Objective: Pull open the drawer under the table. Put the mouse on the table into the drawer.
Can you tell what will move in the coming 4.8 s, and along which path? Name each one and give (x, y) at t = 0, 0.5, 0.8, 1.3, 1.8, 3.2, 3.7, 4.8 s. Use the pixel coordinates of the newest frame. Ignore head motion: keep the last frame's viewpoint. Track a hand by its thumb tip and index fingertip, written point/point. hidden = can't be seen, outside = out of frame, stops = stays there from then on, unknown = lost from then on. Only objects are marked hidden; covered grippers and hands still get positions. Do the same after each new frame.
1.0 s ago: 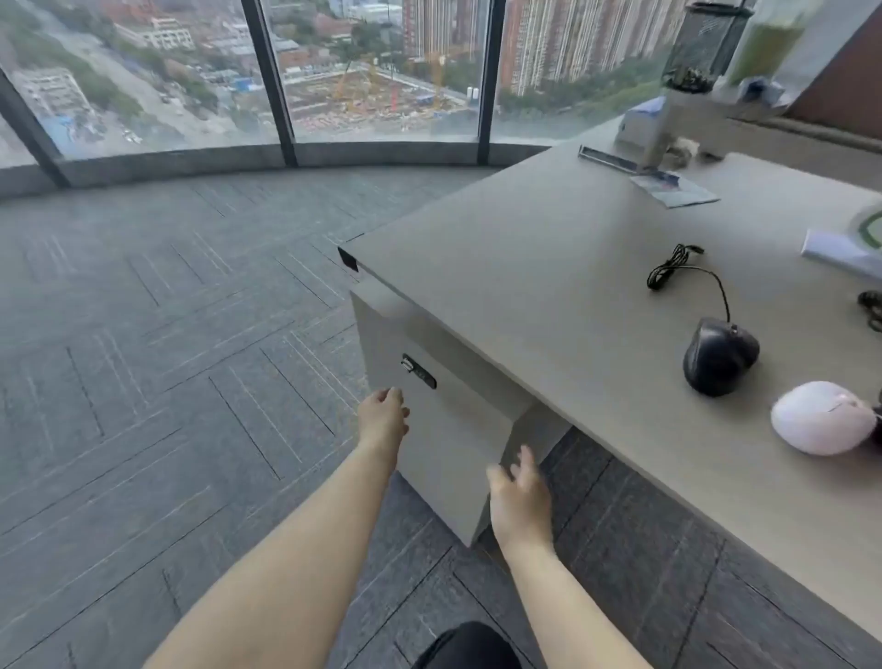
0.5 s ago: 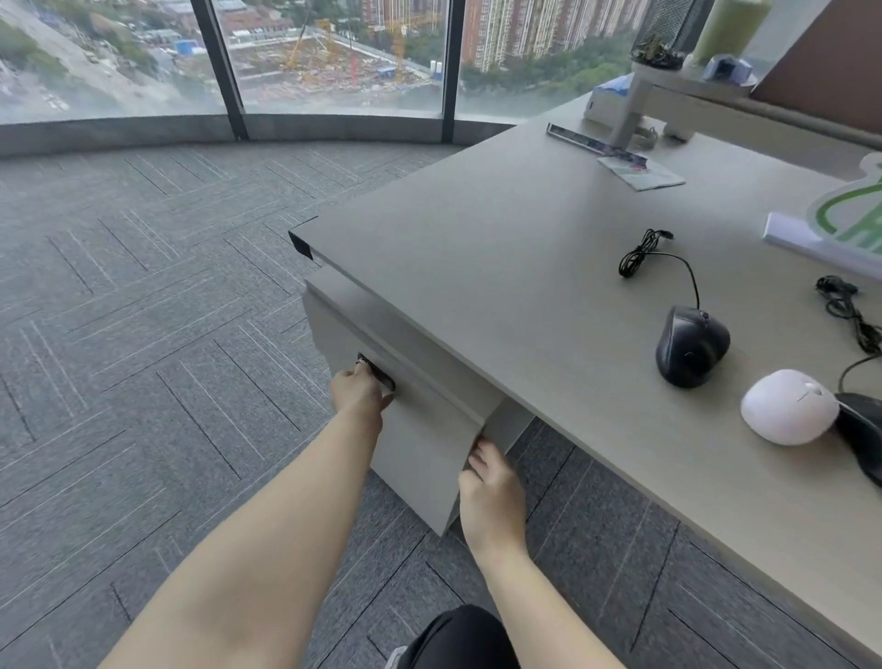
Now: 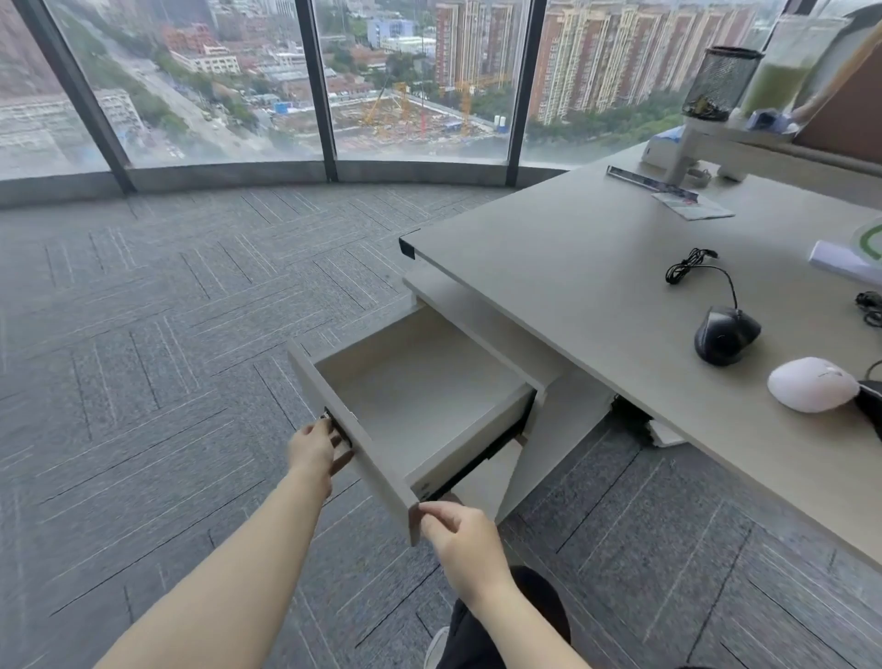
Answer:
grey wooden drawer: (413, 407) (381, 433) (390, 421) stops
rounded black wired mouse: (725, 335) (725, 335) (725, 335) (738, 325) (678, 287) (380, 427) stops
white wireless mouse: (812, 385) (812, 385) (812, 385) (808, 373) (796, 353) hidden (447, 416) (447, 416)
slim black wired mouse: (872, 406) (872, 406) (872, 406) (872, 406) (872, 406) (872, 406) (872, 406) (769, 327)
left hand: (330, 422)/(337, 421) (244, 469)/(250, 469) (409, 366)/(417, 358) (750, 347)/(756, 315) (699, 300)/(681, 268) (377, 381)/(371, 372) (703, 356)/(711, 345) (805, 352)/(785, 304)
right hand: (425, 517)/(413, 507) (359, 576)/(338, 572) (539, 451)/(520, 430) (790, 367)/(796, 350) (789, 379)/(796, 349) (439, 396)/(436, 369) (783, 347)/(764, 320) outside

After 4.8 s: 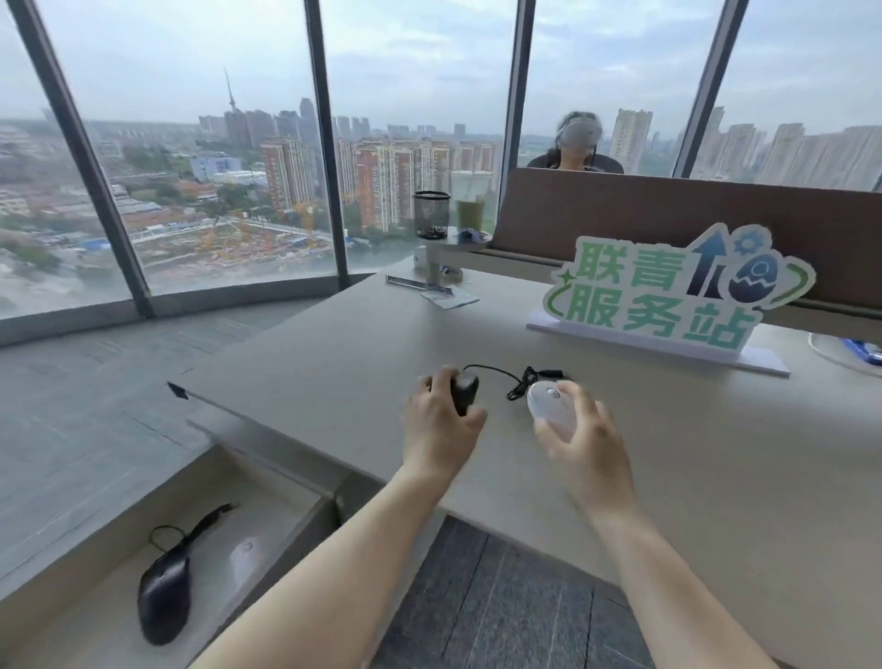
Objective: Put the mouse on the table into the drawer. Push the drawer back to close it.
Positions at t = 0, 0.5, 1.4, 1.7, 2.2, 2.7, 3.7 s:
grey wooden drawer: (172, 579) (172, 579) (172, 579) (172, 579) (119, 627) (187, 562) (266, 475)
slim black wired mouse: (460, 393) (82, 424) (66, 637) outside outside outside hidden
white wireless mouse: (553, 408) (207, 441) (190, 603) (190, 617) (190, 617) (190, 617) hidden
left hand: (473, 408)/(458, 376) (120, 435)/(96, 391) (95, 659)/(87, 634) (55, 584)/(59, 560) outside (127, 627)/(110, 581) (270, 501)/(263, 473)
right hand: (541, 421)/(550, 387) (203, 451)/(222, 409) (197, 605)/(207, 577) (170, 581)/(165, 586) outside outside/(211, 664) (317, 511)/(337, 514)

